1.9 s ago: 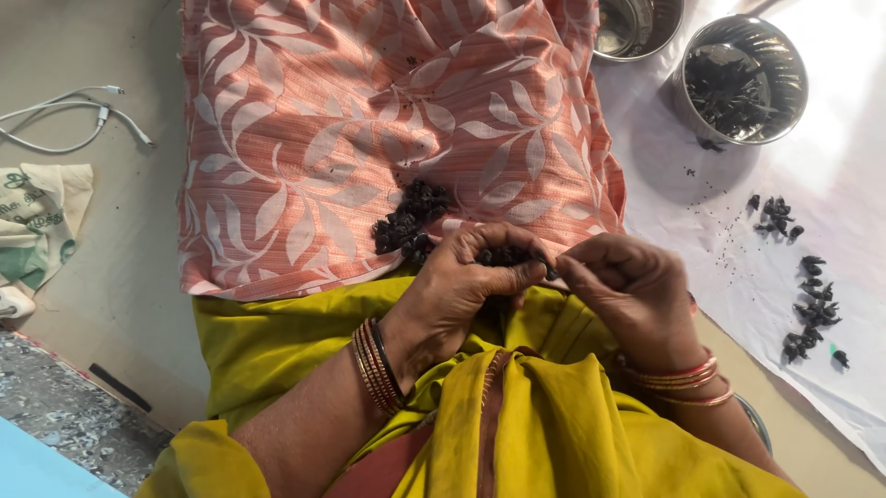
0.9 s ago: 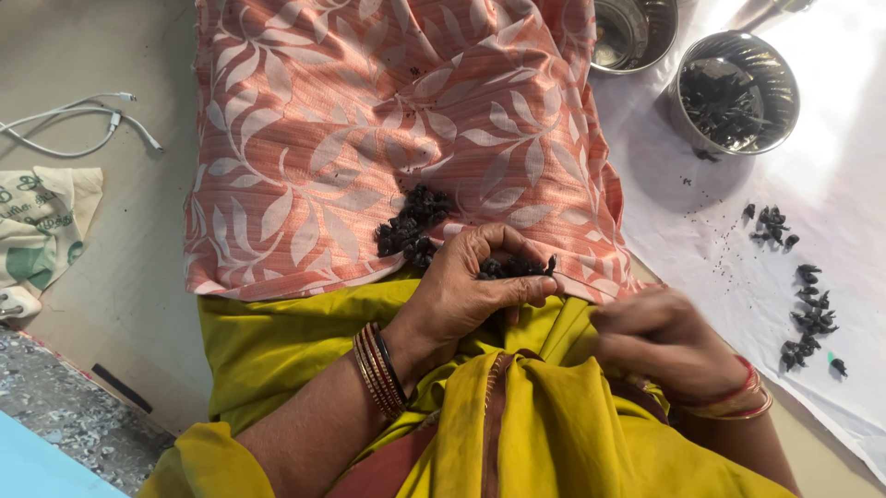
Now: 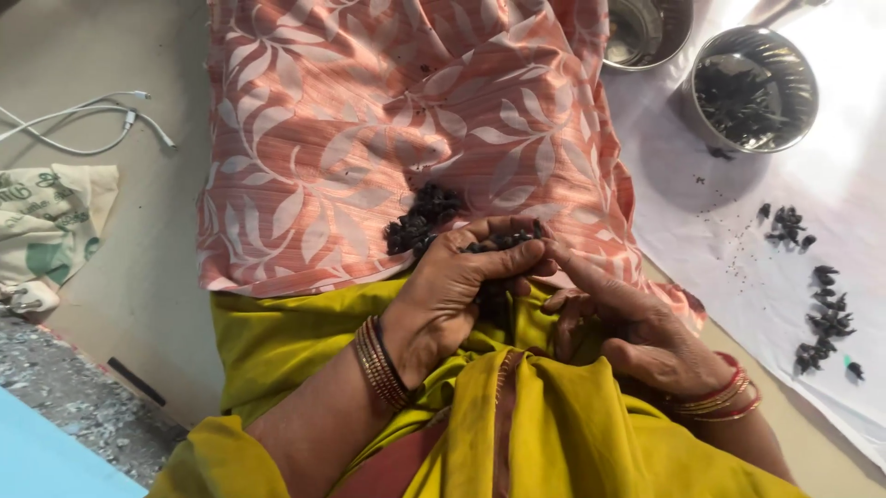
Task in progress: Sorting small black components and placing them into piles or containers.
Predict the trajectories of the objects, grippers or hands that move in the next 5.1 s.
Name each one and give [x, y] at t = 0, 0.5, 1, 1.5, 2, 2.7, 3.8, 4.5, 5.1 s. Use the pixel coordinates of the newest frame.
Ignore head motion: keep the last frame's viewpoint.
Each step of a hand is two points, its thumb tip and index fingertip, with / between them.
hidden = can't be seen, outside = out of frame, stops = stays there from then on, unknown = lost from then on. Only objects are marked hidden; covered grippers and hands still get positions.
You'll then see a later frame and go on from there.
bunch of small black buds: [504, 245] [493, 237] [498, 254] [490, 242] [507, 247] [501, 259] [483, 248] [507, 255] [495, 262]
left hand: [535, 247]/[540, 233] [531, 240]/[537, 232] [545, 263]/[541, 250] [533, 250]/[529, 238] [535, 251]/[545, 240] [544, 268]/[544, 251] [537, 255]/[530, 240] [534, 258]/[538, 243] [542, 276]/[543, 266]
right hand: [612, 353]/[554, 251] [756, 221]/[755, 228] [606, 280]/[576, 254] [824, 260]/[674, 226] [610, 323]/[546, 273] [671, 248]/[680, 216] [600, 286]/[582, 281] [593, 310]/[547, 270] [751, 237]/[724, 266]

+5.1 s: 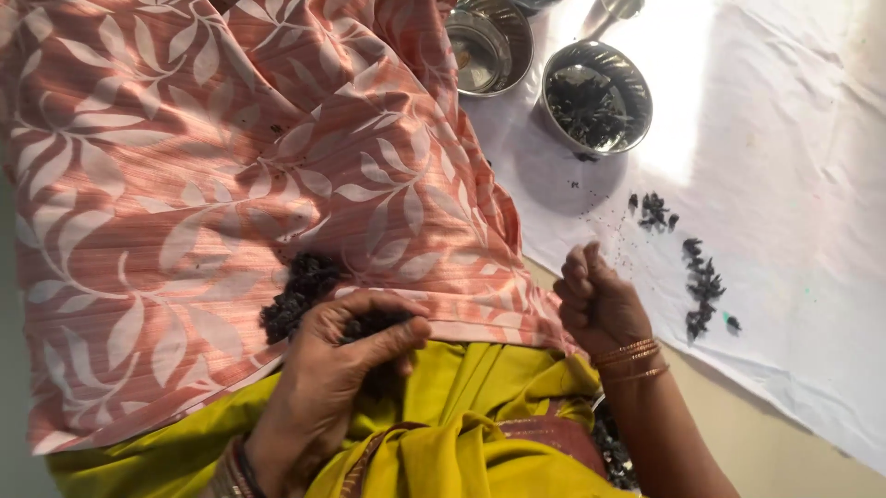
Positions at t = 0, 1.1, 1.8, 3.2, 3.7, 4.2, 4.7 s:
bunch of small black buds: [371, 328] [352, 337] [382, 320] [363, 318] [380, 330] [375, 321] [375, 315]
small black bud: hidden [641, 231] [435, 310] [412, 310] [420, 310] [428, 311] [421, 309]
left hand: [421, 330]/[421, 319] [398, 341]/[404, 335] [423, 326]/[428, 309] [404, 314]/[402, 299] [425, 334]/[438, 324] [409, 320]/[421, 306] [405, 308]/[408, 296]
right hand: [609, 240]/[594, 271] [634, 233]/[636, 227] [447, 315]/[445, 304] [441, 354]/[423, 346] [459, 281]/[457, 291] [452, 287]/[453, 300] [444, 341]/[425, 339]

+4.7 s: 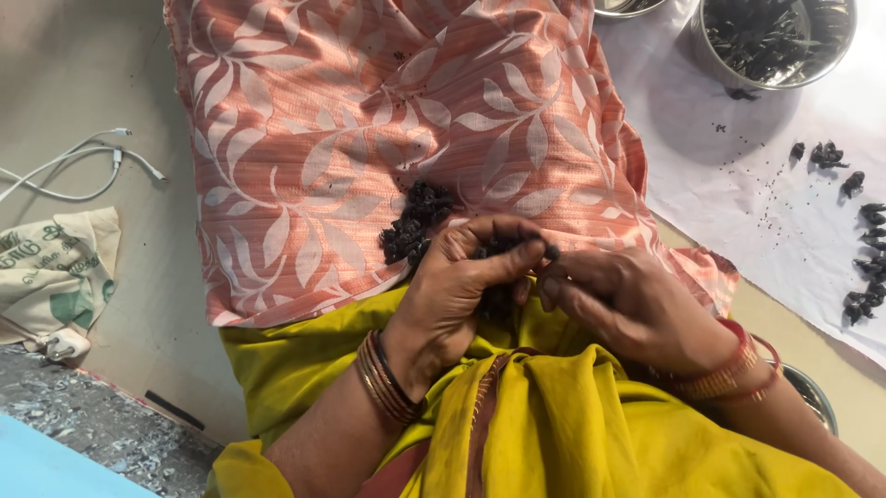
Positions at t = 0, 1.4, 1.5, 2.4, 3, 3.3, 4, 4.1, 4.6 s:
bunch of small black buds: [501, 253] [491, 253] [491, 253] [488, 258] [480, 243] [499, 254] [503, 251] [506, 251] [482, 254]
left hand: [533, 248]/[537, 236] [537, 250]/[542, 236] [523, 243]/[535, 228] [529, 251]/[531, 239] [523, 240]/[518, 231] [535, 251]/[539, 237] [529, 254]/[543, 233] [527, 252]/[545, 229] [515, 240]/[521, 230]
right hand: [572, 288]/[550, 284] [623, 360]/[552, 239] [587, 315]/[558, 240] [782, 229]/[782, 222] [709, 234]/[612, 220] [727, 198]/[574, 194] [626, 237]/[564, 232] [622, 234]/[565, 241] [752, 179]/[738, 200]

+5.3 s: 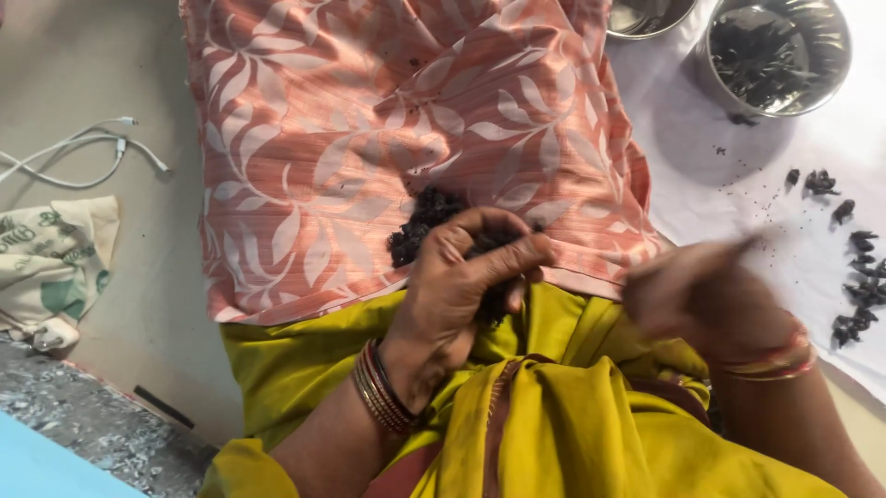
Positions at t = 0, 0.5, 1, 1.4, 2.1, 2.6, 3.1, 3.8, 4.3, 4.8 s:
bunch of small black buds: [496, 249] [508, 250] [512, 238] [526, 247] [518, 231] [529, 225] [530, 231] [520, 224] [516, 228] [514, 221]
small black bud: hidden hidden hidden hidden hidden [877, 208] [852, 228] hidden hidden [566, 219]
left hand: [542, 244]/[534, 235] [537, 241]/[544, 222] [546, 233]/[545, 223] [556, 247]/[559, 237] [552, 238]/[556, 227] [558, 229]/[563, 222] [567, 227]/[575, 222] [574, 235]/[576, 207] [568, 237]/[568, 220] [552, 216]/[552, 208]
right hand: [755, 219]/[629, 240] [629, 321]/[550, 231] [748, 190]/[704, 204] [824, 180]/[797, 185] [860, 204]/outside [854, 216]/[863, 189] [862, 223]/[865, 217] [588, 230]/[571, 234] [586, 235]/[570, 244] [613, 215]/[598, 223]

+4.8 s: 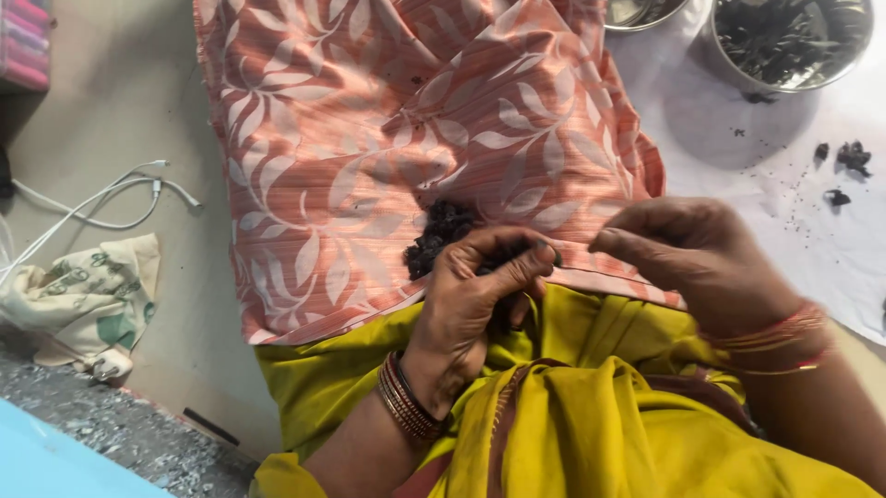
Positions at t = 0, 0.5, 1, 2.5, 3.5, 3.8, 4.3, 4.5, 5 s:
bunch of small black buds: [504, 263] [504, 268] [515, 277] [522, 273] [481, 263] [494, 271] [482, 269] [476, 269] [501, 265]
small black bud: [556, 257] [551, 265] [565, 285] hidden hidden hidden hidden hidden hidden
left hand: [541, 256]/[542, 246] [540, 263]/[538, 251] [552, 279]/[551, 270] [559, 280]/[557, 260] [524, 263]/[513, 242] [538, 275]/[528, 258] [520, 260]/[521, 243] [522, 270]/[518, 253] [545, 281]/[537, 254]
right hand: [608, 245]/[595, 252] [573, 256]/[568, 264] [574, 259]/[574, 269] [698, 263]/[642, 240] [669, 310]/[578, 111] [630, 391]/[548, 231] [709, 258]/[599, 250] [787, 175]/[716, 224] unknown

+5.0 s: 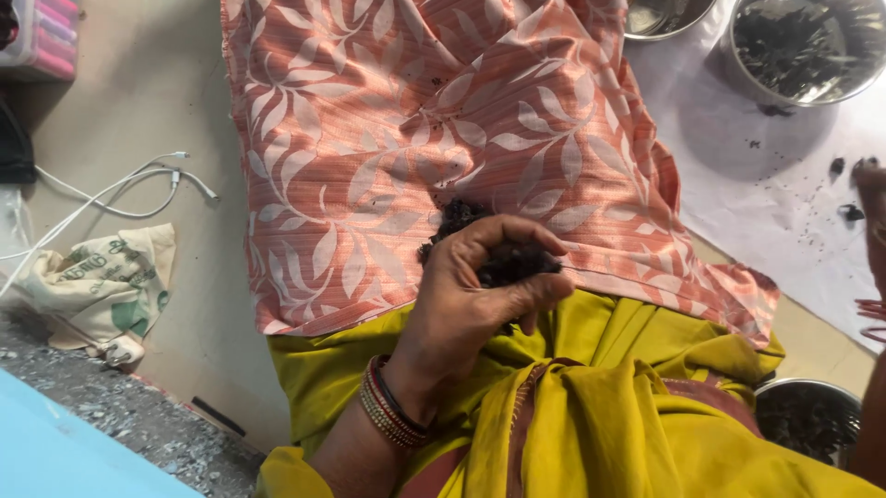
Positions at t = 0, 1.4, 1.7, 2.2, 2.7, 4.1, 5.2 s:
bunch of small black buds: [518, 266] [484, 268] [488, 268] [513, 280] [496, 264] [498, 262] [524, 281]
left hand: [562, 284]/[555, 256] [518, 262]/[510, 241] [526, 262]/[521, 246] [554, 303]/[552, 280] [535, 270]/[531, 249] [523, 258]/[527, 236] [568, 297]/[555, 268]

